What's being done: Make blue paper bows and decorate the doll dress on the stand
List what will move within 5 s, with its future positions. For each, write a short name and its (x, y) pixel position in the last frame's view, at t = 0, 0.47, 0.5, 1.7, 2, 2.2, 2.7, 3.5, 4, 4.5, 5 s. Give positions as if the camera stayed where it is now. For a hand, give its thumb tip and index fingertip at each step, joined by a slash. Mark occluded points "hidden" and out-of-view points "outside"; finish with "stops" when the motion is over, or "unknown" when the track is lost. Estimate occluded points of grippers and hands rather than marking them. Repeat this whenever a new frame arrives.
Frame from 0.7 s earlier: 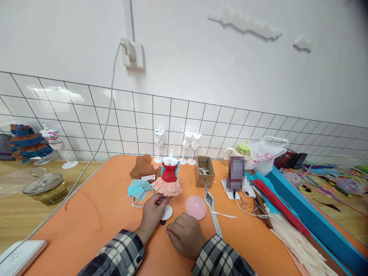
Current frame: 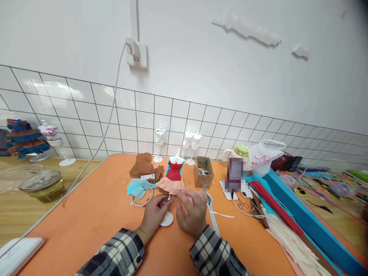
small mannequin stand with red, pink and blue paper dress: (173, 176) (178, 177) (178, 177) (177, 179) (171, 184) (170, 180) (178, 166) (181, 166) (179, 168) (186, 168) (185, 170)
left hand: (172, 200)/(170, 198) (171, 202)/(172, 202) (171, 202)/(172, 202) (170, 202)/(172, 200) (165, 201)/(167, 203) (168, 193)/(170, 193) (178, 179)/(177, 180) (180, 183)/(179, 182) (179, 183)/(174, 187) (181, 185)/(177, 187) (181, 186)/(177, 188)
right hand: (180, 204)/(176, 191) (174, 193)/(171, 187) (174, 193)/(171, 188) (173, 202)/(170, 189) (177, 223)/(167, 213) (191, 226)/(182, 213) (197, 220)/(189, 205) (170, 248)/(165, 241) (164, 239)/(163, 221) (165, 241)/(163, 225) (164, 242)/(163, 227)

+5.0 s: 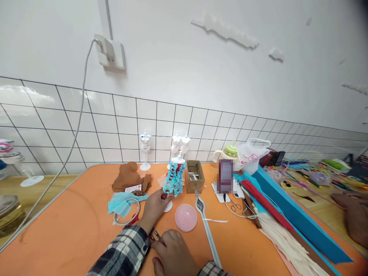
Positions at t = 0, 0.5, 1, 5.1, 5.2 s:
small mannequin stand with red, pink and blue paper dress: (175, 178) (170, 173) (169, 173) (56, 179) (55, 179)
right hand: (153, 266)/(151, 248) (154, 265)/(152, 247) (155, 265)/(151, 246) (160, 260)/(153, 251) (160, 260)/(153, 251)

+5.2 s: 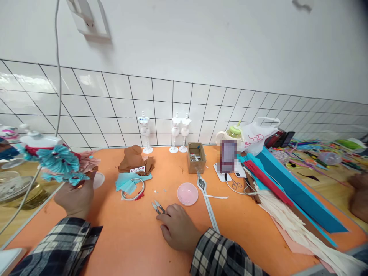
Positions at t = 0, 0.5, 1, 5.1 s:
small mannequin stand with red, pink and blue paper dress: (57, 161) (123, 160) (164, 154) (163, 153)
left hand: (96, 173)/(89, 177) (138, 174)/(132, 182) (167, 168)/(163, 174) unknown

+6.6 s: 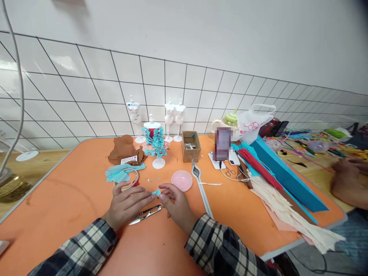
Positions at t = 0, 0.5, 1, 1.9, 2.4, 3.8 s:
small mannequin stand with red, pink and blue paper dress: (155, 141) (155, 141) (155, 141) (155, 141) (155, 141) (158, 148)
small blue paper bow: (156, 193) (163, 196) (157, 204) (162, 199) (162, 194) (148, 169)
left hand: (145, 196)/(154, 198) (161, 198)/(162, 193) (155, 201)/(160, 201) (158, 199)/(160, 200) (158, 196)/(160, 197) (158, 167)/(155, 167)
right hand: (159, 196)/(159, 189) (169, 196)/(166, 196) (167, 207)/(160, 209) (163, 204)/(163, 193) (164, 199)/(166, 185) (150, 169)/(150, 169)

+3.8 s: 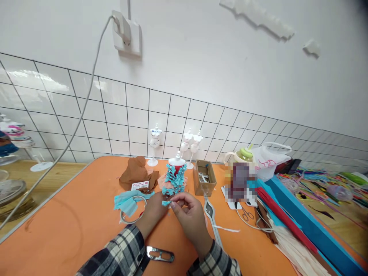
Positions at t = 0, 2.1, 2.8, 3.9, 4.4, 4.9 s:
small mannequin stand with red, pink and blue paper dress: (175, 177) (173, 184) (173, 185) (171, 180) (174, 180) (169, 179)
small blue paper bow: (167, 203) (169, 227) (169, 227) (169, 195) stops
left hand: (172, 199)/(169, 198) (166, 195)/(163, 203) (145, 185)/(146, 195) (152, 196)/(156, 203) (164, 196)/(162, 205) (160, 197)/(155, 207)
right hand: (172, 204)/(171, 204) (181, 205)/(179, 200) (173, 223)/(170, 225) (174, 193)/(175, 191) (174, 193)/(176, 191) (173, 192)/(176, 194)

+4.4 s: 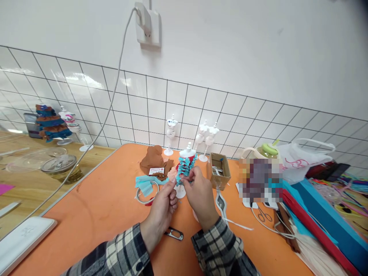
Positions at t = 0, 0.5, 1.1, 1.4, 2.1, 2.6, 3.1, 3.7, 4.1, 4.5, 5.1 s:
small mannequin stand with red, pink and blue paper dress: (186, 167) (181, 166) (183, 168) (183, 168) (186, 166) (185, 167) (183, 167) (183, 169) (183, 172) (179, 169) (177, 164)
left hand: (175, 179)/(174, 188) (171, 180)/(167, 189) (176, 182)/(174, 190) (175, 179)/(175, 188) (178, 179)/(179, 185) (181, 179)/(181, 185) (179, 180)/(179, 183) (177, 181)/(175, 185) (169, 182)/(169, 189) (179, 189)/(172, 188) (182, 183)/(179, 190)
right hand: (185, 178)/(187, 177) (184, 177)/(187, 180) (185, 180)/(188, 182) (185, 180)/(187, 183) (187, 178)/(189, 181) (186, 179)/(188, 181) (181, 181)/(185, 181) (183, 188)/(178, 181) (189, 214)/(183, 208) (202, 223)/(196, 219) (202, 222)/(196, 216)

